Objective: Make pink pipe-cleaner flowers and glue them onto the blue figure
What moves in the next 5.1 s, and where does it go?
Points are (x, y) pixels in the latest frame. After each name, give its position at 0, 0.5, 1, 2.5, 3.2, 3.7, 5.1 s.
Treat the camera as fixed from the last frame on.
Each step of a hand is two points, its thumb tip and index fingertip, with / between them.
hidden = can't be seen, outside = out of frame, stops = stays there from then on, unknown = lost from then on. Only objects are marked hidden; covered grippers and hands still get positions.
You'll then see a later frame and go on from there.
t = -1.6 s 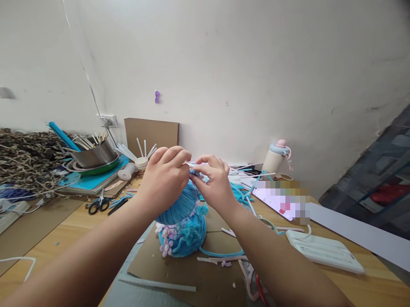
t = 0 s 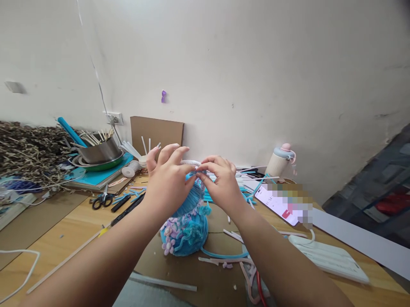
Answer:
left hand: (196, 173)/(197, 171) (196, 171)/(199, 172) (197, 170)/(198, 174) (197, 169)/(197, 173) (197, 167)/(195, 166) (212, 250)/(218, 221) (196, 194)/(199, 197)
right hand: (200, 172)/(196, 172) (201, 171)/(199, 172) (203, 171)/(198, 174) (197, 174)/(197, 173) (207, 179)/(203, 176) (217, 192)/(212, 188) (199, 196)/(197, 193)

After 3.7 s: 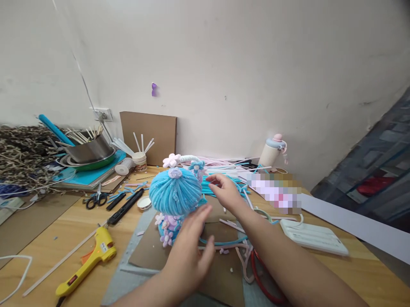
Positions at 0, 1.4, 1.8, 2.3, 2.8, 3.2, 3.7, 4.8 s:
blue pipe-cleaner figure with pink flowers: (179, 201) (181, 194) (179, 194) (179, 193) (180, 192) (179, 192) stops
left hand: (207, 240)/(213, 212) (191, 188)/(194, 191) (190, 190)/(192, 194) (191, 189)/(193, 187) (188, 190)/(191, 189) (189, 190)/(192, 191) (194, 190)/(192, 186) (193, 189)/(192, 187)
right hand: (212, 185)/(207, 181) (194, 189)/(192, 186) (194, 189)/(192, 187) (194, 190)/(193, 187) (196, 190)/(192, 188) (195, 190)/(192, 187) (197, 188)/(194, 188) (199, 190)/(198, 193)

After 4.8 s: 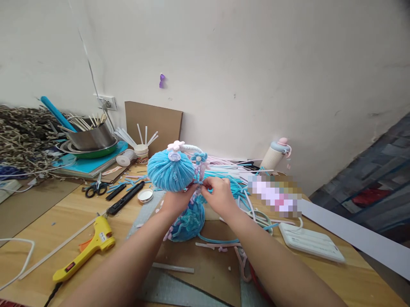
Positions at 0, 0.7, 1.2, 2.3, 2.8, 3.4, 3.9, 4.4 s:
blue pipe-cleaner figure with pink flowers: (181, 188) (180, 188) (180, 188) (177, 187) (173, 191) stops
left hand: (196, 185)/(195, 183) (195, 183)/(193, 182) (197, 184)/(194, 183) (202, 175)/(200, 171) (202, 165)/(198, 164) (200, 167)/(199, 167) (199, 169)/(199, 167) (196, 167)/(195, 165)
right hand: (202, 186)/(202, 189) (199, 188)/(199, 187) (199, 185)/(200, 191) (205, 168)/(204, 169) (203, 167)/(201, 168) (202, 170)/(203, 174) (201, 168)/(202, 171) (197, 170)/(197, 167)

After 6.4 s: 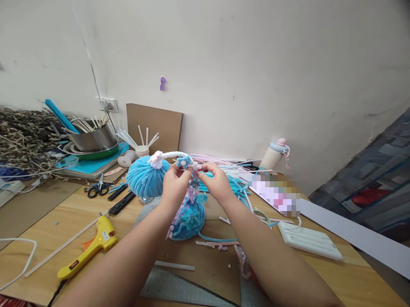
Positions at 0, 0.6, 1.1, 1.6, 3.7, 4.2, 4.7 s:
blue pipe-cleaner figure with pink flowers: (172, 192) (172, 191) (172, 191) (164, 200) (175, 194) (183, 196) (192, 198)
left hand: (192, 167)/(193, 166) (197, 168)/(196, 166) (197, 168)/(196, 165) (186, 175)/(186, 173) unknown
right hand: (197, 171)/(197, 171) (196, 170)/(194, 171) (198, 170)/(197, 171) (205, 176)/(202, 173) (206, 212)/(209, 212) unknown

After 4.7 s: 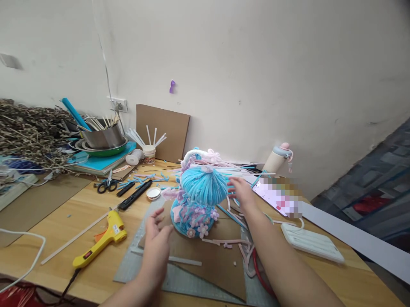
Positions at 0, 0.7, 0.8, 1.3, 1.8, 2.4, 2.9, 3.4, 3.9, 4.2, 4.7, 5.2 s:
blue pipe-cleaner figure with pink flowers: (199, 196) (204, 194) (204, 195) (205, 195) (205, 192) (206, 193) (206, 193) (207, 191) (206, 189) (206, 188) (207, 188) (207, 193)
left hand: (170, 223)/(164, 209) (183, 174)/(181, 171) (186, 173)/(185, 171) (186, 171)/(187, 172) (184, 171)/(185, 174) (185, 172)/(185, 172) (184, 176)/(185, 180) (190, 173)/(189, 172) stops
right hand: (230, 181)/(230, 180) (180, 188)/(192, 176) (184, 183)/(194, 175) (188, 174)/(189, 173) (187, 173)/(187, 173) (188, 172)/(189, 172) (188, 173)/(190, 173) (193, 173)/(192, 172) (192, 173)/(190, 177) (194, 173)/(192, 171) (193, 172)/(190, 171) (194, 175)/(194, 175)

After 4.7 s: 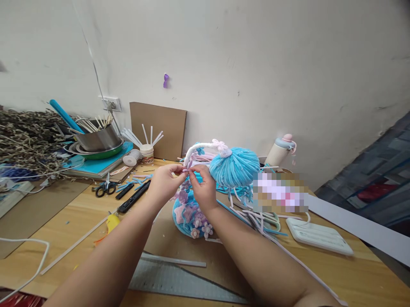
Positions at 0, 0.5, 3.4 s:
left hand: (188, 172)/(188, 172) (191, 171)/(188, 172) (183, 188)/(183, 188)
right hand: (192, 172)/(188, 171) (193, 174)/(193, 174) (184, 186)/(183, 187)

